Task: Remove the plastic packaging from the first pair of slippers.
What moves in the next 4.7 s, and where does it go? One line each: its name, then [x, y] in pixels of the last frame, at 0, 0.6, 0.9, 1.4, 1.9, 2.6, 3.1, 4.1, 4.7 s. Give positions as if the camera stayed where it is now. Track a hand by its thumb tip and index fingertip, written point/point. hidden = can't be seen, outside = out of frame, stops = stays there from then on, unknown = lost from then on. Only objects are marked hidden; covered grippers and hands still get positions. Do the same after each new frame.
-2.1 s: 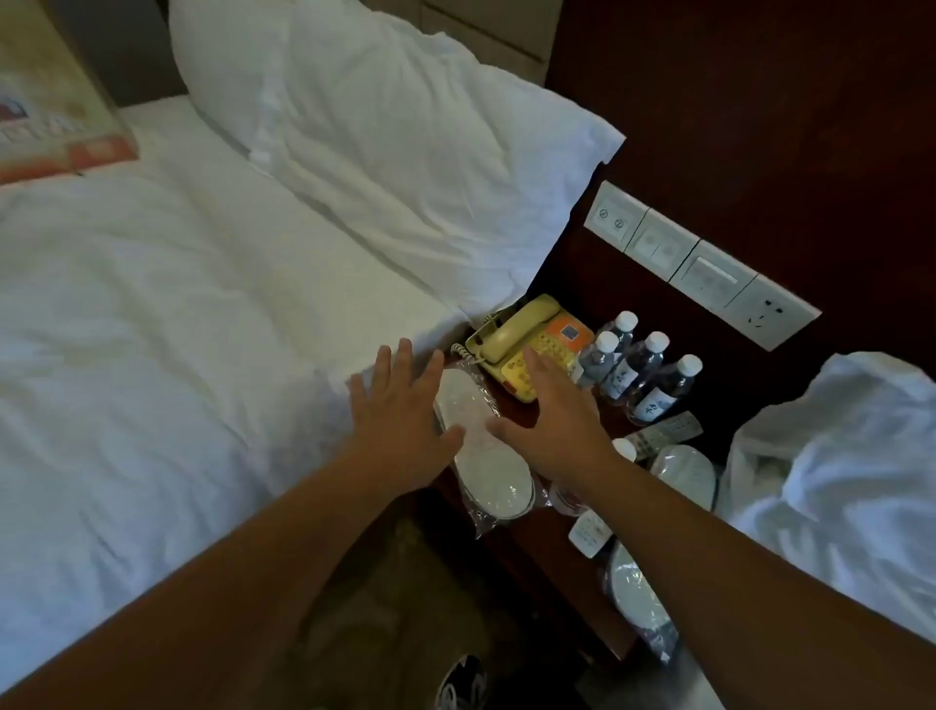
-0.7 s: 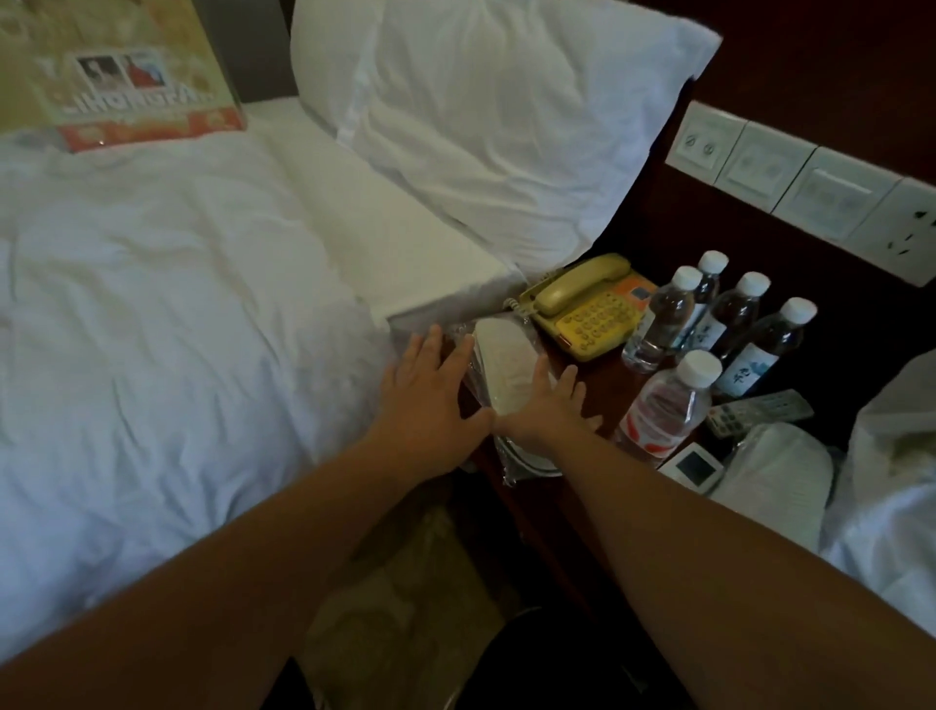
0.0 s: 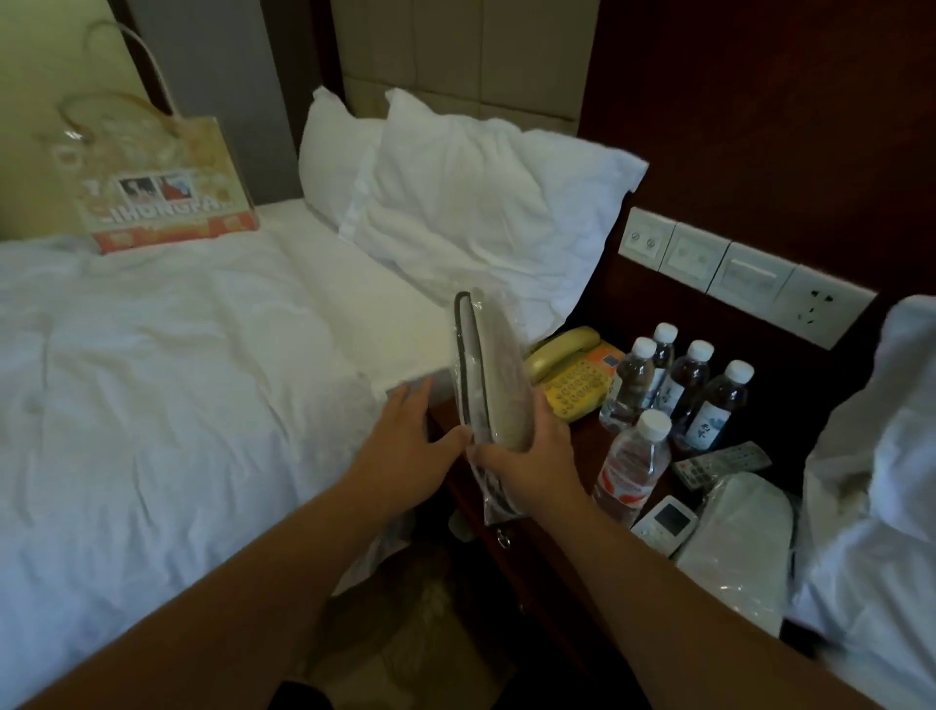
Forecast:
pair of slippers with dark trim: [493, 395] [473, 399] [423, 422] [415, 464] [402, 473] [399, 468] [395, 494] [396, 526] [435, 401]
clear plastic slipper bag: [493, 400] [477, 393] [427, 419] [421, 445] [408, 450] [403, 453] [391, 502] [397, 527] [453, 402]
left hand: [469, 422]/[430, 372] [440, 365]/[411, 369] [425, 419]/[431, 393] [435, 501]/[411, 407] [410, 528]/[401, 422] [420, 507]/[392, 424] [416, 539]/[388, 452] [414, 567]/[401, 477] [373, 396]/[309, 311]
right hand: [468, 446]/[532, 384] [504, 458]/[448, 420] [505, 447]/[462, 378] [486, 184]/[626, 60] [569, 174]/[602, 96] [531, 139]/[568, 56] [376, 306]/[404, 315] [521, 372]/[504, 350] [542, 341]/[534, 331]

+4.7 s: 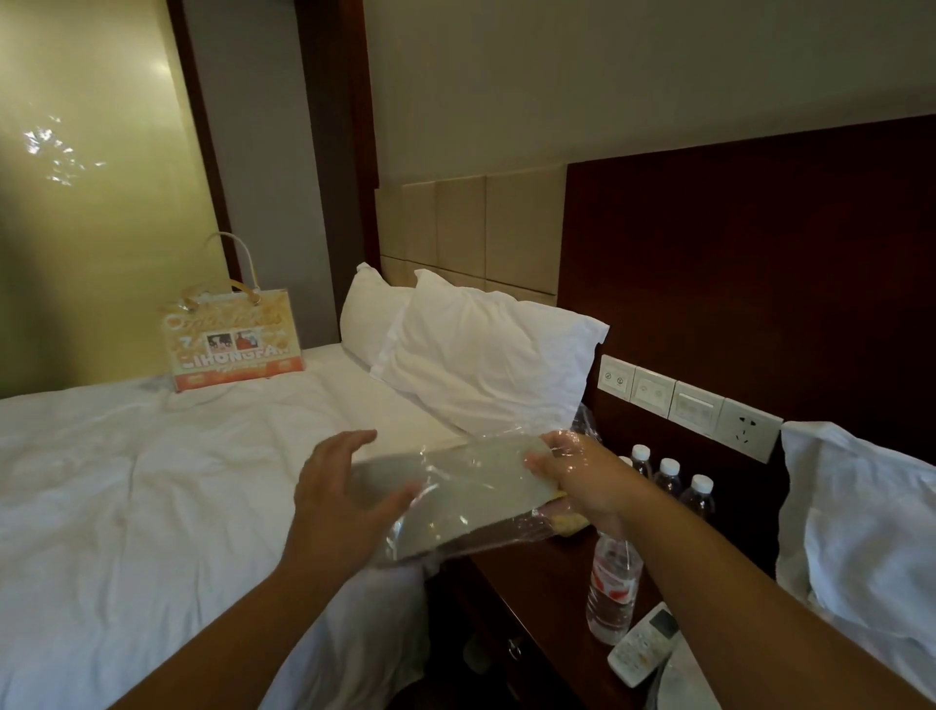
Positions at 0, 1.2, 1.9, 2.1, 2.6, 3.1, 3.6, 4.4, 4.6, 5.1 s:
pair of slippers with dark trim: [456, 495] [435, 433] [454, 466] [456, 463] [455, 461] [466, 480] [483, 486] [608, 452] [601, 449] [532, 453]
clear plastic slipper bag: [468, 495] [417, 416] [406, 409] [407, 407] [398, 386] [405, 394] [396, 381] [460, 486] [485, 506] [508, 534]
left hand: [421, 487]/[385, 437] [420, 382]/[407, 376] [363, 363]/[361, 365] [362, 362]/[362, 371] [411, 404]/[412, 396] [407, 394]/[408, 399] [407, 426]/[413, 432] [461, 508]/[450, 497] [486, 524]/[477, 517] [508, 555]/[503, 538]
right hand: [523, 455]/[520, 449] [480, 525]/[474, 494] [515, 547]/[507, 513] [515, 545]/[508, 512] [516, 551]/[505, 513] [496, 541]/[493, 507] [513, 547]/[510, 517] [622, 487]/[618, 481] [619, 485]/[615, 476] [563, 479]/[556, 464]

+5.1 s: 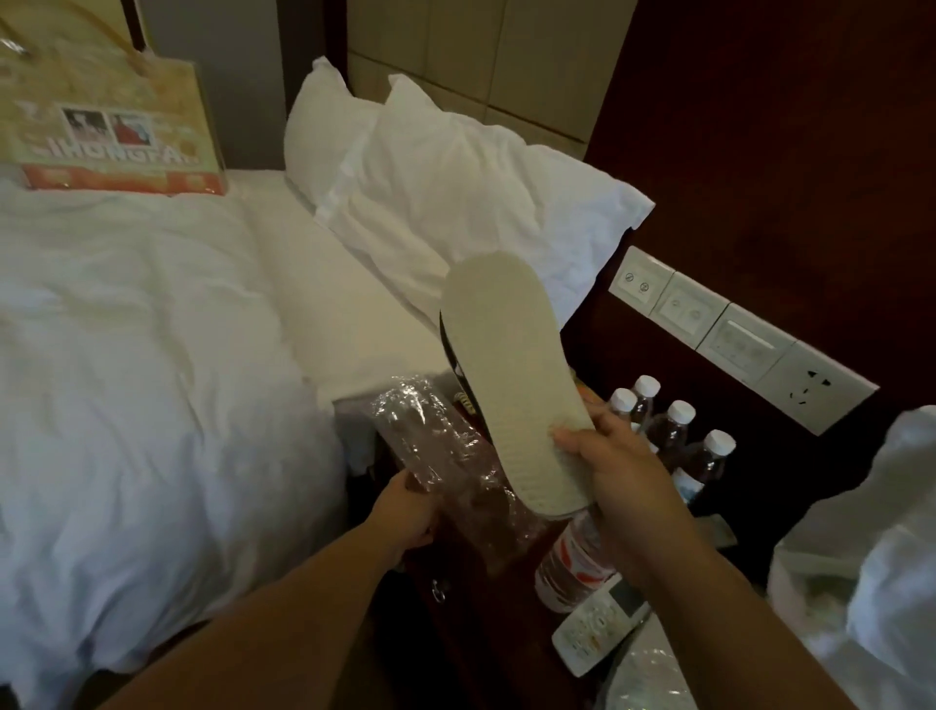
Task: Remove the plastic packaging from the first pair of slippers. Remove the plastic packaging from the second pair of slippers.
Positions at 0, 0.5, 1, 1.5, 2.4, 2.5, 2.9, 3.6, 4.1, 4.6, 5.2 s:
pair of slippers with dark trim: [516, 384] [435, 454] [428, 466] outside stops
clear plastic slipper bag: [453, 468] [416, 473] stops
white slipper with flower logo: [651, 678] [651, 678] [651, 678] [651, 678] [651, 678] [651, 678] [676, 676] [684, 636] [872, 478] [550, 366] [393, 373]
white slipper with flower logo: hidden hidden hidden hidden hidden hidden hidden [692, 674] outside [557, 429] [360, 432]
clear plastic slipper bag: [648, 679] [648, 679] [648, 679] [648, 679] [648, 679] [648, 679] [672, 685] [680, 645] [872, 484] [547, 367] [413, 406]
left hand: [449, 494]/[446, 471] [361, 515]/[338, 502] [389, 489]/[379, 473] [460, 477]/[458, 457] [651, 661]/[650, 633] [655, 671]/[657, 660] [628, 661]/[625, 643] [610, 668]/[614, 655] outside/[811, 629] [701, 540]/[602, 462] [471, 456]/[445, 412]
right hand: [556, 430]/[550, 405] [479, 487]/[484, 476] [457, 474]/[474, 448] [493, 481]/[521, 429] [719, 708]/[777, 631] outside/[771, 643] outside/[741, 701] [687, 668]/[716, 679] [816, 643]/outside outside/[593, 626] outside

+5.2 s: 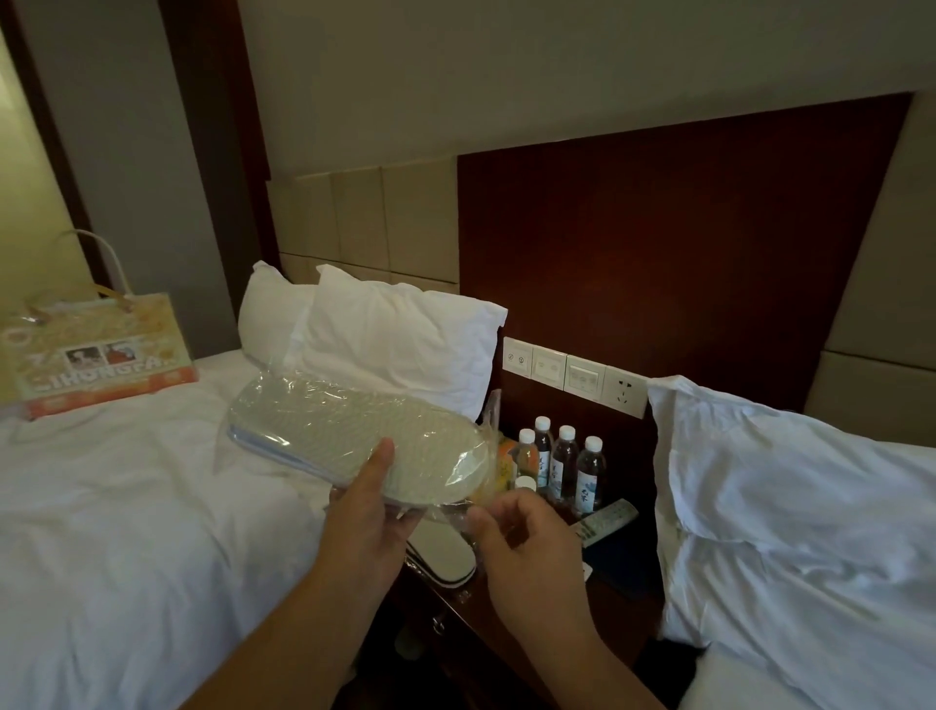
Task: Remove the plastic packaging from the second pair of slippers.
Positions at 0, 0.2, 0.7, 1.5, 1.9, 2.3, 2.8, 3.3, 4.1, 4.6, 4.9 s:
white slipper with flower logo: [361, 436] [342, 440] [345, 432] [329, 420] [347, 403] [360, 405] [365, 427] [375, 437] [391, 471] [403, 473] [449, 494]
white slipper with flower logo: [351, 454] [333, 459] [337, 447] [322, 436] [338, 417] [352, 418] [356, 439] [365, 448] [381, 481] [393, 483] [437, 505]
clear plastic slipper bag: [373, 442] [367, 445] [365, 438] [355, 429] [366, 412] [358, 406] [349, 419] [295, 383] [278, 407] [283, 392] [209, 335]
left hand: [397, 443]/[389, 443] [376, 439]/[377, 436] [373, 441]/[376, 432] [362, 427]/[356, 419] [368, 419]/[371, 400] [385, 431]/[389, 408] [321, 388]/[322, 381] [352, 429]/[361, 431] [354, 427]/[370, 439] [378, 441]/[377, 441] [325, 421]/[302, 412]
right hand: [466, 511]/[481, 522] [509, 495]/[505, 505] [508, 406]/[516, 400] [502, 468]/[520, 443] [483, 496]/[456, 424] [444, 456]/[444, 427] [442, 468]/[434, 444] [447, 478]/[442, 459] [458, 514]/[449, 481] [472, 518]/[459, 484] [527, 537]/[499, 497]

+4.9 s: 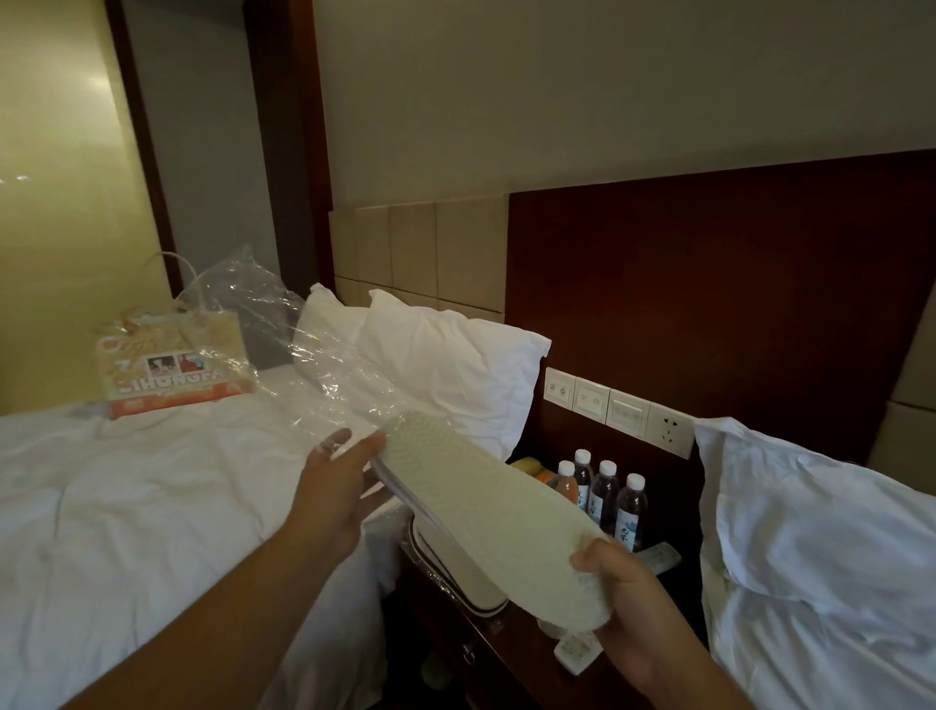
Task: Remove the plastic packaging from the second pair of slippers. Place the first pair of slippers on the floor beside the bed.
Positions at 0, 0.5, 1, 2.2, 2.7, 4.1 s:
white slipper with flower logo: [494, 518] [576, 464] [665, 476] [671, 558] [650, 553] [581, 475]
white slipper with flower logo: [481, 528] [551, 471] [631, 474] [663, 561] [639, 556] [498, 481]
clear plastic slipper bag: [292, 356] [443, 429] [625, 617] [655, 691] [644, 660] [644, 660]
left hand: [382, 439]/[360, 429] [461, 509]/[453, 483] [572, 628]/[570, 576] outside/[582, 641] [589, 593]/[594, 520] [448, 431]/[466, 433]
right hand: [569, 569]/[541, 527] [608, 540]/[589, 501] [679, 560]/[656, 515] [686, 628]/[666, 591] [659, 625]/[646, 579] [575, 496]/[575, 472]

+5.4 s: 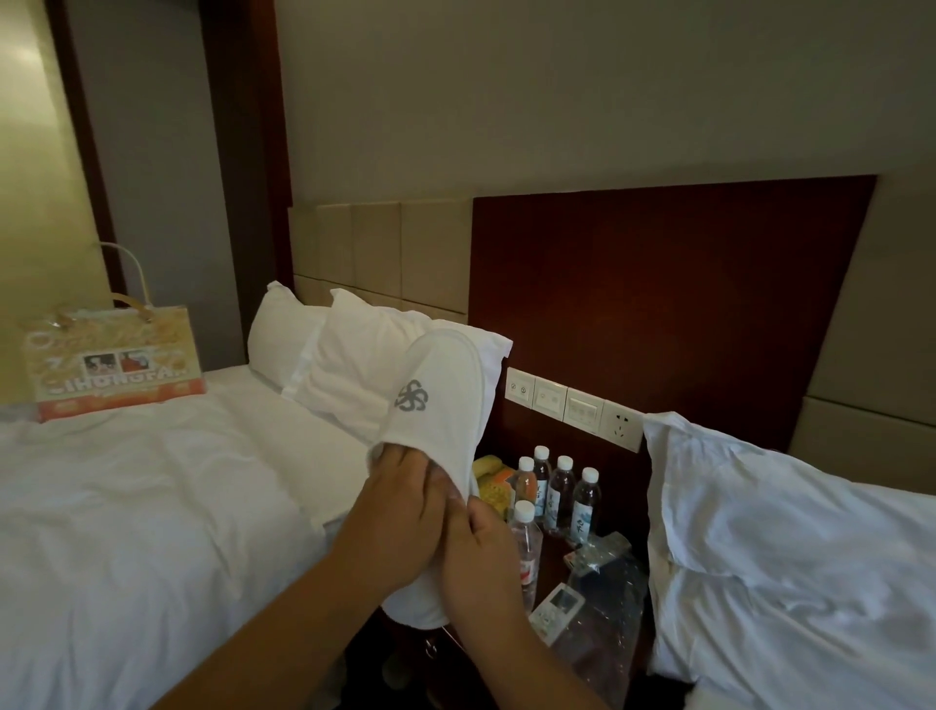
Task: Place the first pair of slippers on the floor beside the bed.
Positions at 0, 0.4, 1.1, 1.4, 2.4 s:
white slipper with flower logo: [426, 471] [399, 472] [394, 481] [402, 479] [228, 387]
left hand: [436, 492]/[427, 502] [422, 473]/[423, 489] unknown
right hand: [452, 491]/[438, 528] [428, 492]/[430, 537] [415, 502]/[406, 551] [422, 508]/[420, 550] [416, 496]/[391, 446]

